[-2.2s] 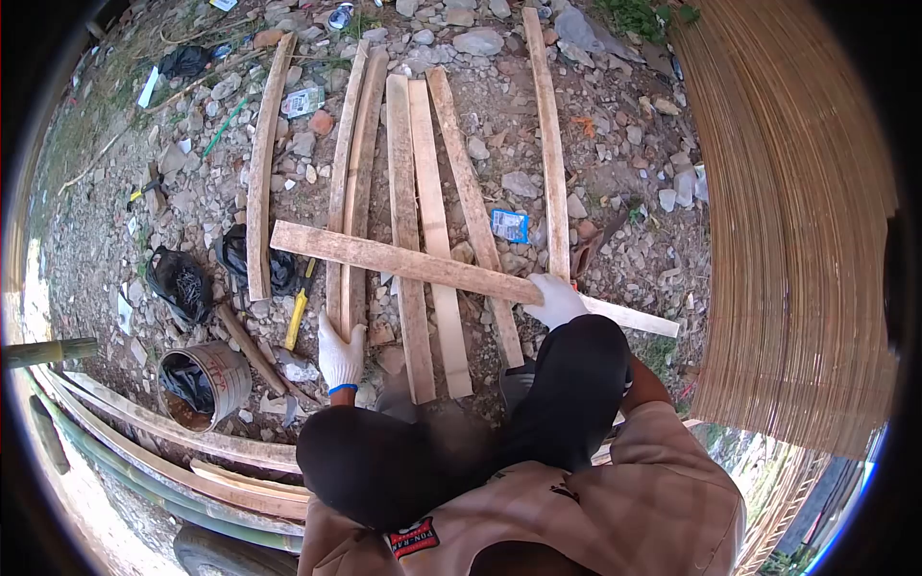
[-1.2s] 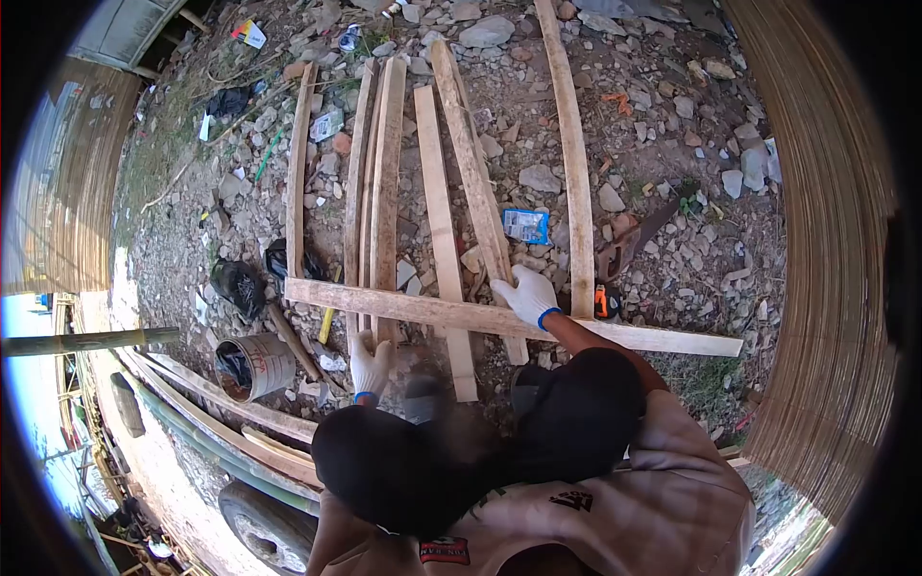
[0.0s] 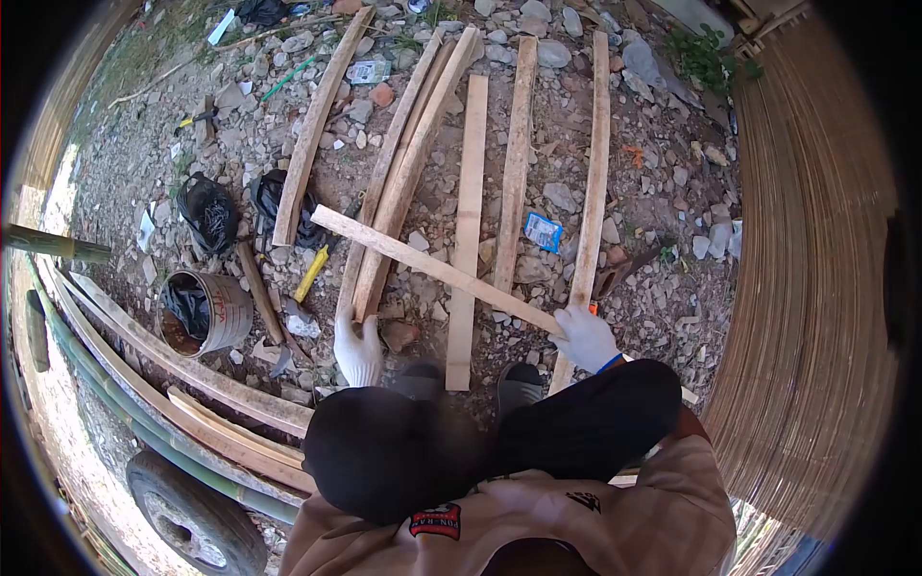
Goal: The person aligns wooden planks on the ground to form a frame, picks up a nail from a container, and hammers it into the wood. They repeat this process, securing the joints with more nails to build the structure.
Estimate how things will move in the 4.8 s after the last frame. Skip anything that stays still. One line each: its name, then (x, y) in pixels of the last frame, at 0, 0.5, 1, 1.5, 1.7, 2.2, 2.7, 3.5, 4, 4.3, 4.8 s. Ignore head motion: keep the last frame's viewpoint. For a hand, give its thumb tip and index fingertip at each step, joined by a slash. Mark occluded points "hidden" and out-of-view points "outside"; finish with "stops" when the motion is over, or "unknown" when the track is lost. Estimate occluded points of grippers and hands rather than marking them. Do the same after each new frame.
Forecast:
long pale wooden plank: (497, 298) (497, 321) (495, 342) (499, 347) (502, 350) (559, 362) (587, 278) (502, 330) (500, 337) (499, 338) (490, 342)
wooden plank with an orange-brown face: (403, 176) (379, 197) (384, 196) (392, 186) (393, 188) (429, 203) (442, 229) (386, 202) (395, 197) (394, 196) (399, 191)
left hand: (370, 317)/(354, 307) (341, 319)/(323, 304) (343, 321)/(327, 309) (354, 325)/(337, 309) (357, 327)/(340, 311) (405, 349)/(404, 343) (425, 386)/(415, 385) (339, 329)/(325, 310) (361, 318)/(340, 299) stops
right hand: (555, 341)/(562, 321) (571, 361)/(572, 340) (572, 372)/(565, 352) (578, 377)/(571, 359) (579, 377)/(577, 363) (620, 384)/(625, 372) (634, 330)/(638, 321) (588, 369)/(588, 356) (573, 375)/(575, 358) (569, 377)/(574, 362) (411, 303)/(433, 295)

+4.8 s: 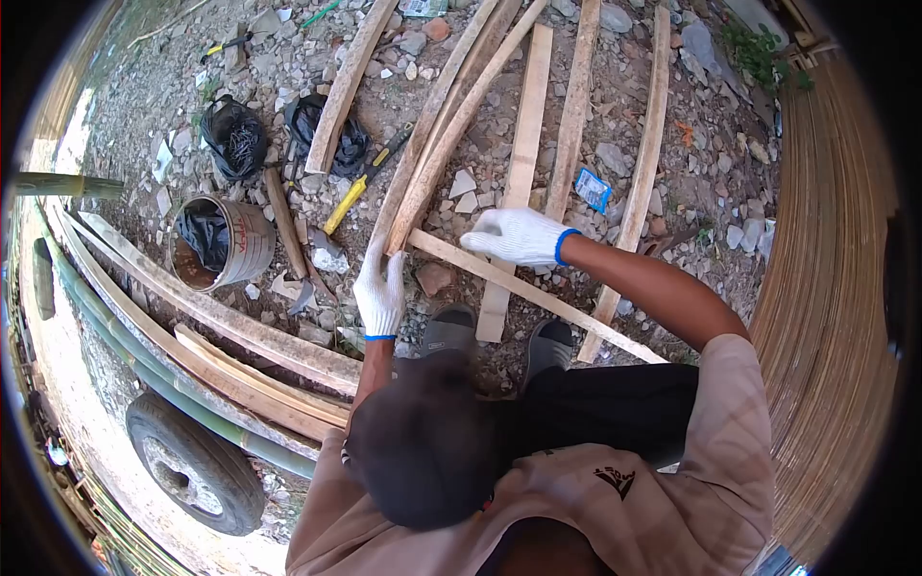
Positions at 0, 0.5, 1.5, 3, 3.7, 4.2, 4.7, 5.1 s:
long pale wooden plank: (536, 295) (536, 295) (517, 289) stops
wooden plank with an orange-brown face: (455, 124) (447, 129) (455, 131) (445, 143) (437, 136) (433, 138) stops
right hand: (464, 242)/(483, 237) (545, 179)/(552, 197) (530, 306)/(534, 286) (528, 309)/(534, 290) (525, 310)/(533, 288) (521, 307)/(529, 286) stops

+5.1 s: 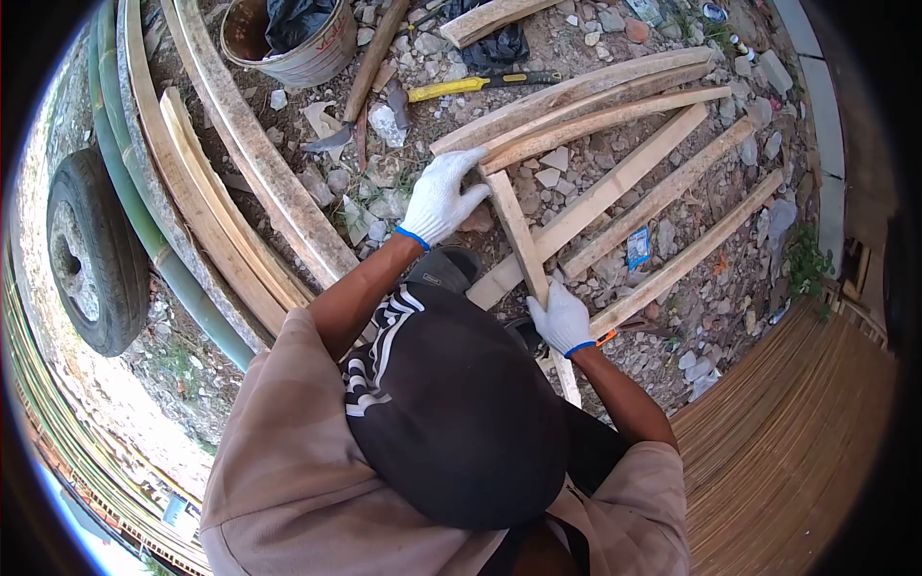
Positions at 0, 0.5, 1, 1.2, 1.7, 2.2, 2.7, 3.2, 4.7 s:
long pale wooden plank: (539, 284) (539, 285) (539, 284) (539, 284) (539, 290) (542, 294) (547, 305) stops
right hand: (532, 299)/(545, 285) (531, 299)/(544, 283) (531, 298)/(542, 285) (532, 298)/(542, 284) (532, 300)/(546, 284) (534, 302)/(549, 286) (592, 285)/(599, 272) (652, 341)/(658, 329) (664, 377)/(653, 373)

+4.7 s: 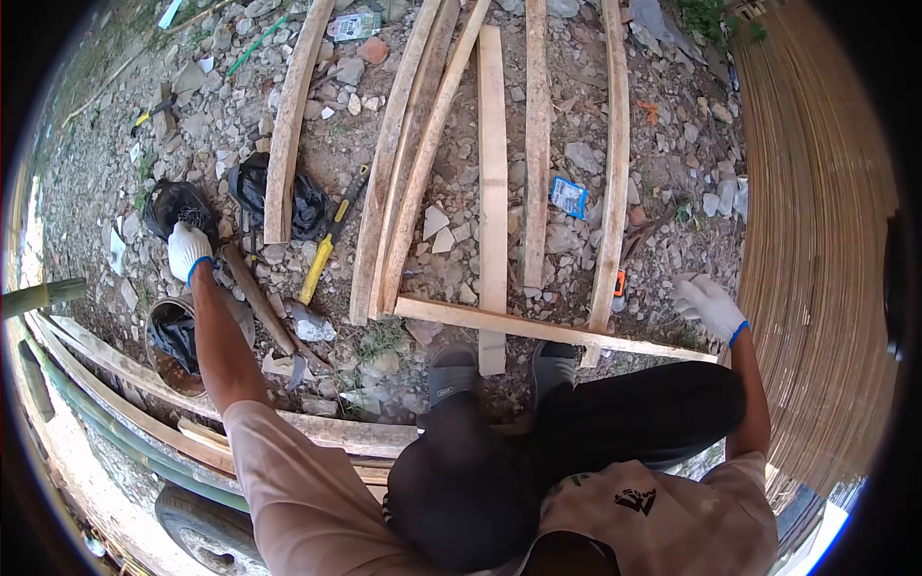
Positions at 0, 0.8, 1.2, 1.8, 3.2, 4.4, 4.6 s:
wooden plank with an orange-brown face: (428, 147) (428, 147) (428, 147) (428, 147) (502, 91) (492, 117) (492, 117)
small metal nail: hidden hidden hidden (215, 275) (409, 280) (331, 331) (342, 341)
left hand: (190, 227)/(187, 228) (177, 222)/(169, 215) (179, 230)/(178, 218) (220, 272)/(219, 264) (404, 289)/(406, 275) (333, 340)/(335, 328) (336, 355)/(340, 343)
right hand: (684, 282)/(676, 282) (683, 279)/(674, 277) (675, 278)/(669, 276) (521, 257)/(522, 242) (509, 152)/(506, 161) (322, 256)/(315, 252) (318, 253)/(319, 253)

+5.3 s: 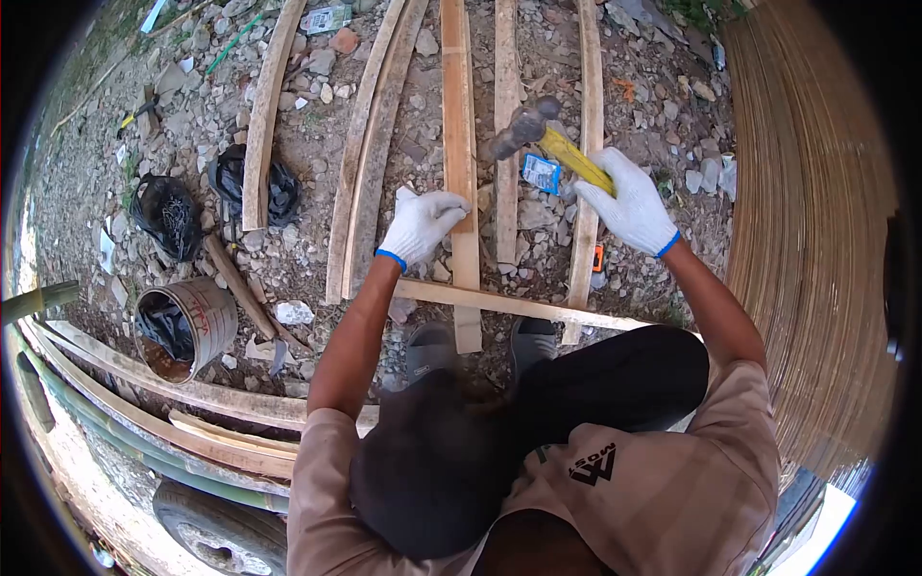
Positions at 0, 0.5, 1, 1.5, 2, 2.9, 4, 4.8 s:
wooden plank with an orange-brown face: (458, 101) (465, 110) (468, 123) (470, 144) (469, 157) stops
yellow-handled hammer: (579, 163) (583, 231) (576, 221) (585, 226) (587, 236) (580, 235) (565, 242) (572, 237)
small metal nail: (467, 210) (475, 218) (479, 206) (479, 218) (480, 219) (480, 219) hidden (484, 223)
left hand: (460, 213)/(462, 210) (470, 221)/(472, 216) (469, 209)/(469, 206) (470, 222)/(473, 216) (474, 222)/(475, 216) (473, 222)/(473, 214) (473, 224)/(476, 214) (474, 226)/(479, 220)
right hand: (581, 188)/(589, 169) (568, 249)/(575, 237) (548, 243)/(553, 238) (544, 249)/(546, 235) (546, 253)/(547, 243) (544, 255)/(545, 234) (537, 270)/(534, 243) (545, 260)/(548, 232)

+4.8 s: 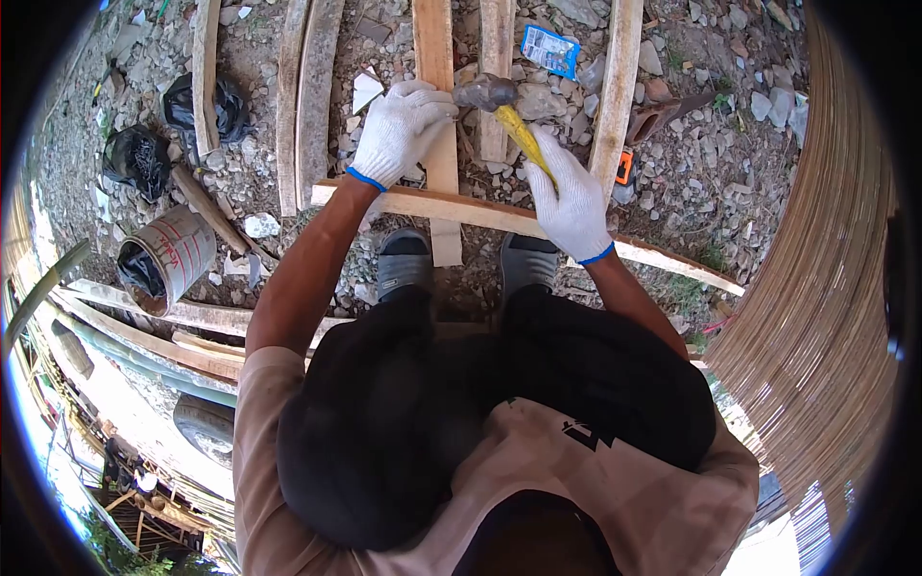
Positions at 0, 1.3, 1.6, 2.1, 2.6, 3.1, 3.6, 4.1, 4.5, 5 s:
yellow-handled hammer: (530, 147) (515, 157) (541, 168) (522, 156) (526, 146) (523, 155) (525, 160) (514, 148) (539, 158) (529, 143)
left hand: (440, 117)/(448, 109) (441, 117)/(444, 108) (439, 118)/(441, 110) (439, 118)/(441, 110) (450, 120)/(446, 109) (447, 114)/(443, 104) (447, 115)/(445, 107) (443, 118)/(446, 105) (408, 93)/(449, 76) (408, 86)/(444, 75)
right hand: (530, 168)/(536, 128) (523, 177)/(521, 137) (531, 177)/(536, 133) (526, 172)/(518, 136) (532, 169)/(534, 126) (521, 174)/(521, 134) (523, 174)/(523, 135) (522, 170)/(517, 132) (532, 169)/(535, 136) (528, 161)/(532, 131)

